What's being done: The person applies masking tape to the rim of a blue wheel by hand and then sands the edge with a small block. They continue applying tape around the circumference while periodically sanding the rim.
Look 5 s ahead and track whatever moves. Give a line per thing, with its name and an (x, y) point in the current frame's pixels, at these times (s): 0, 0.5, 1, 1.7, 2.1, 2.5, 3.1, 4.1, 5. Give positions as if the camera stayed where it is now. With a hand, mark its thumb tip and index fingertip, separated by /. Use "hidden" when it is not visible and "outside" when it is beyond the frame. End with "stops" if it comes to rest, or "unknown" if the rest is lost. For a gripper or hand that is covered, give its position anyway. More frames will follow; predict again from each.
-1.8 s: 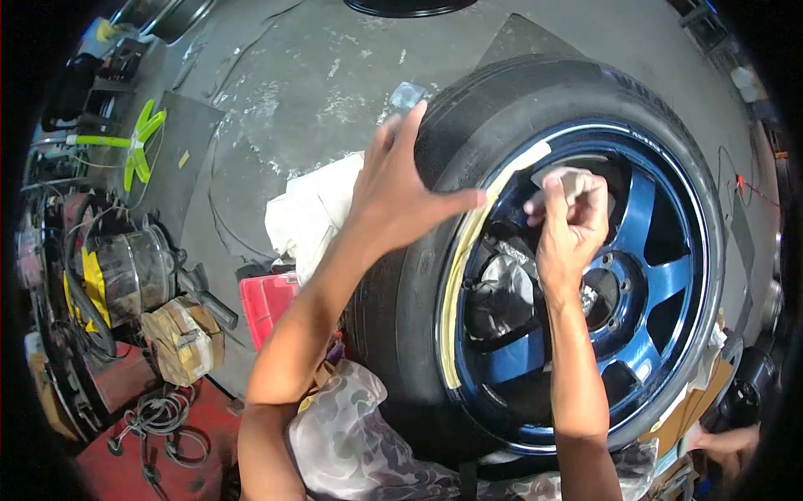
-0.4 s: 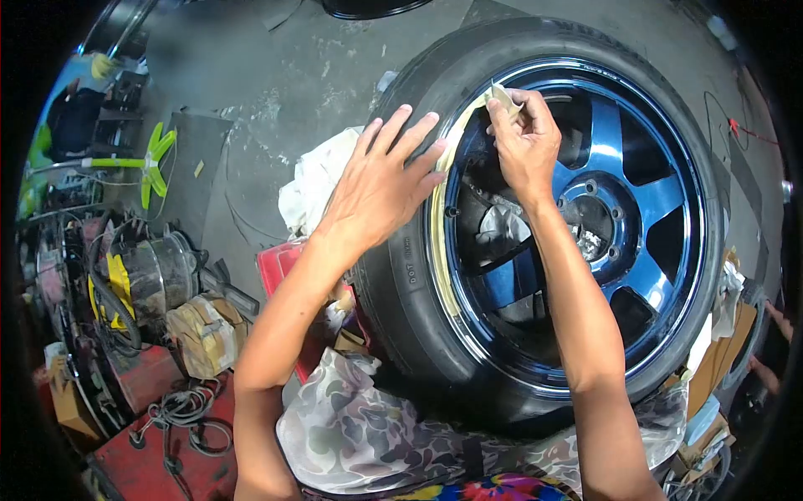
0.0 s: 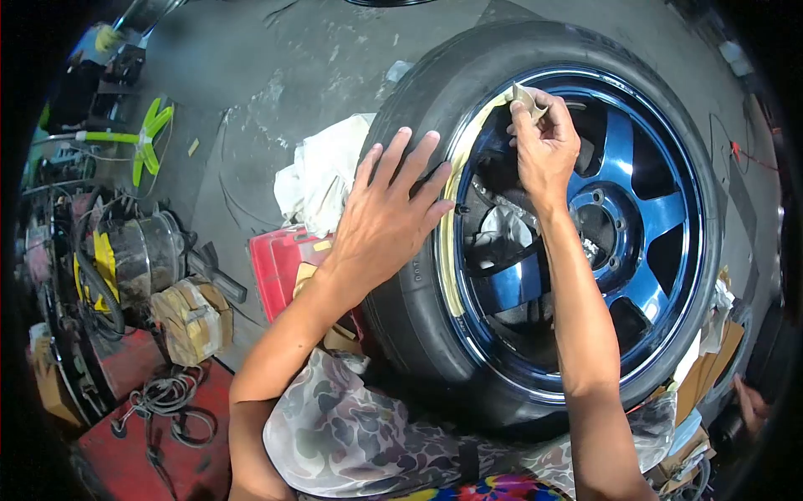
small folded piece of sandpaper: (528, 104) (493, 132) (465, 127) (454, 148) (460, 139) (450, 150) (454, 143) (451, 145) (460, 134)
left hand: (445, 203)/(447, 167) (447, 209)/(440, 170) (439, 234)/(433, 188) stops
right hand: (513, 102)/(518, 97) (495, 144)/(479, 119) (482, 152)/(458, 132) (472, 167)/(450, 149) (476, 161)/(458, 142) (467, 164)/(451, 147) (468, 161)/(454, 144) (466, 166)/(453, 149) (471, 151)/(457, 133)

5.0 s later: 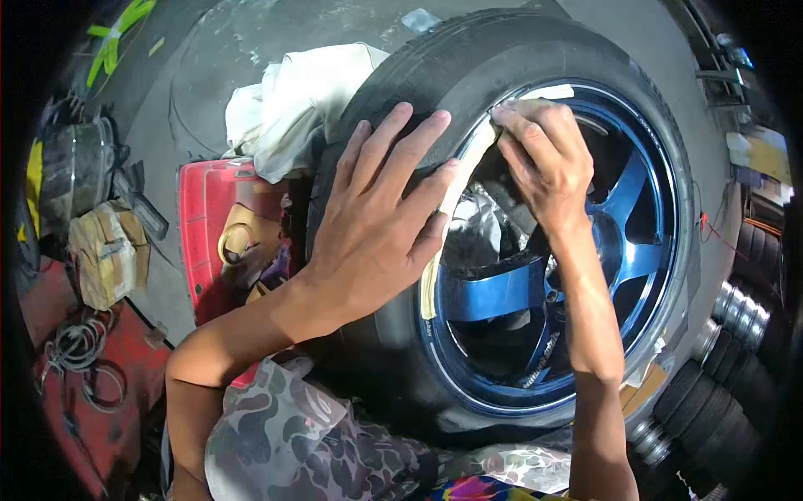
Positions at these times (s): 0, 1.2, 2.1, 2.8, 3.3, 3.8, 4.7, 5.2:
small folded piece of sandpaper: (502, 111) (473, 135) (489, 126) (534, 92) (579, 121) (579, 113) (577, 110) (578, 117)
left hand: (433, 217)/(454, 169) (439, 220)/(449, 174) (424, 228)/(449, 177) (428, 228)/(451, 178) (455, 185)/(469, 149) (495, 141)/(509, 109) (465, 133)/(471, 38) (509, 102)/(525, 25)
right hand: (502, 135)/(502, 109) (482, 164)/(479, 140) (495, 152)/(495, 126) (539, 109)/(542, 88) (590, 112)/(594, 124) (575, 104)/(577, 103) (566, 99)/(573, 101) (567, 99)/(584, 105)

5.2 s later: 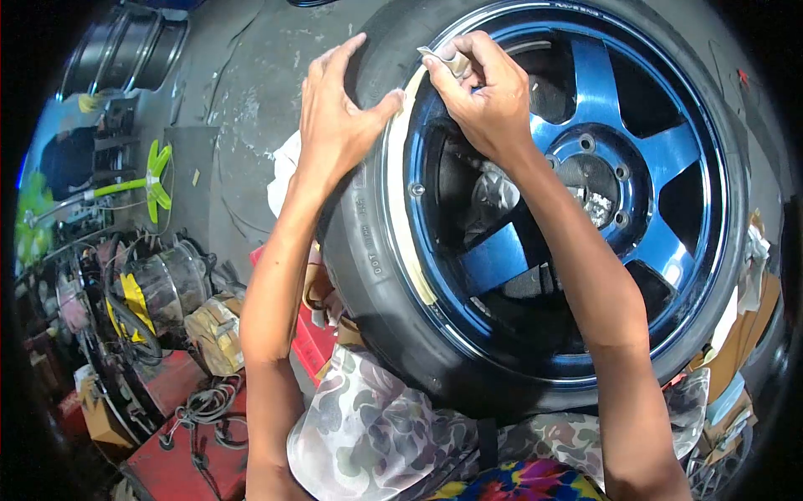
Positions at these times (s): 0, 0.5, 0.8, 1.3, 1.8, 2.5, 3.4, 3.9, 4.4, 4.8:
small folded piece of sandpaper: (449, 64) (452, 61) (435, 67) (418, 95) (412, 107) (410, 126) (411, 131) (409, 128) (409, 128) (410, 112)
left hand: (400, 97)/(359, 37) (385, 151)/(340, 88) (382, 177)/(339, 107) (376, 169)/(330, 117) stops
right hand: (425, 61)/(446, 49) (435, 59)/(439, 48) (424, 65)/(428, 54) (398, 96)/(411, 90) (388, 114)/(417, 111) (385, 132)/(404, 130) (385, 134)/(407, 141) (381, 131)/(401, 140) (384, 133)/(402, 141) (385, 112)/(406, 124)

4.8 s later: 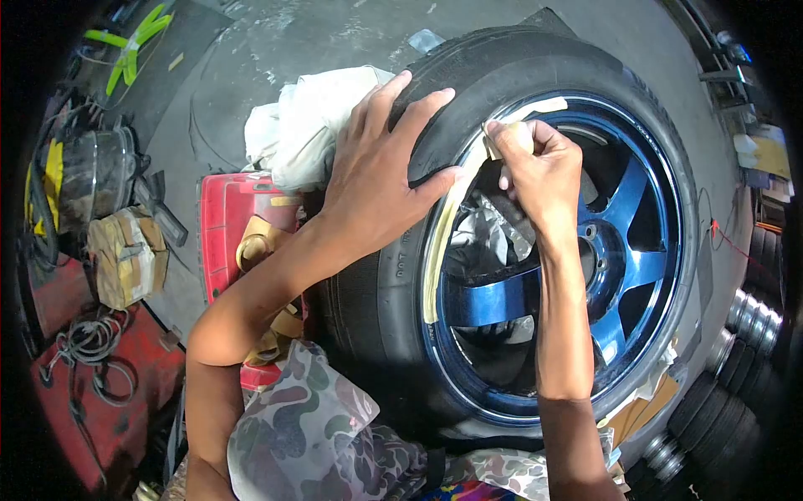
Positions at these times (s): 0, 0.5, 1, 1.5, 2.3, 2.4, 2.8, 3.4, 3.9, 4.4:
small folded piece of sandpaper: (512, 139) (511, 140) (511, 140) (505, 151) (505, 151) (516, 137) (499, 154) (502, 148) (498, 151) (517, 131)
right hand: (491, 122)/(497, 144) (489, 126)/(494, 144) (486, 128)/(496, 146) (484, 138)/(493, 155) (482, 139)/(493, 157) (492, 122)/(500, 144) (475, 139)/(481, 157) (480, 133)/(485, 152) (476, 137)/(480, 154) (496, 115)/(499, 133)

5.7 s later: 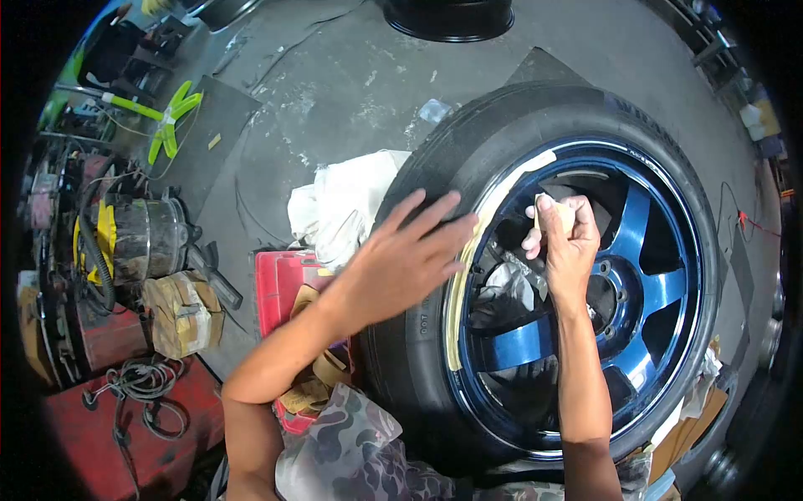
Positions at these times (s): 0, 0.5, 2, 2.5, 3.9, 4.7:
small folded piece of sandpaper: (558, 217) (554, 212) (549, 205) (546, 204) (493, 194) (473, 217)
left hand: (454, 267)/(469, 231) (465, 234)/(486, 205) (466, 245)/(482, 209) (461, 255)/(474, 218) (470, 246)/(470, 208) (455, 267)/(454, 239)
right hand: (544, 196)/(552, 205) (538, 199)/(543, 189) (535, 200)/(537, 191) (534, 201)/(535, 190) (510, 206)/(494, 186) (493, 237)/(475, 214)

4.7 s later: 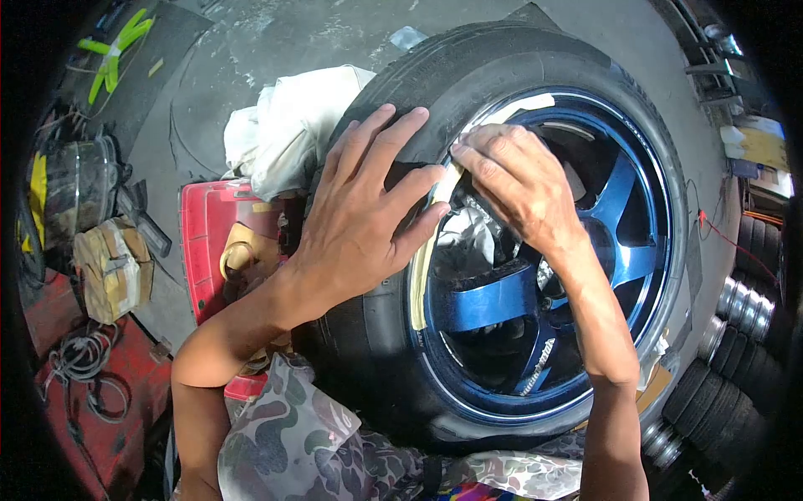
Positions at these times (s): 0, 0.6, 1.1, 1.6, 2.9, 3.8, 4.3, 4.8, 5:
small folded piece of sandpaper: (459, 147) (483, 117) (483, 116) (475, 127) (447, 163) (449, 173) (508, 112) (486, 115) (475, 135)
right hand: (478, 174)/(465, 142) (492, 147)/(487, 118) (492, 143)/(490, 117) (481, 155)/(477, 127) (467, 211)/(468, 197) (472, 213)/(478, 195) (512, 128)/(513, 109) (501, 140)/(492, 115) (484, 161)/(475, 133)

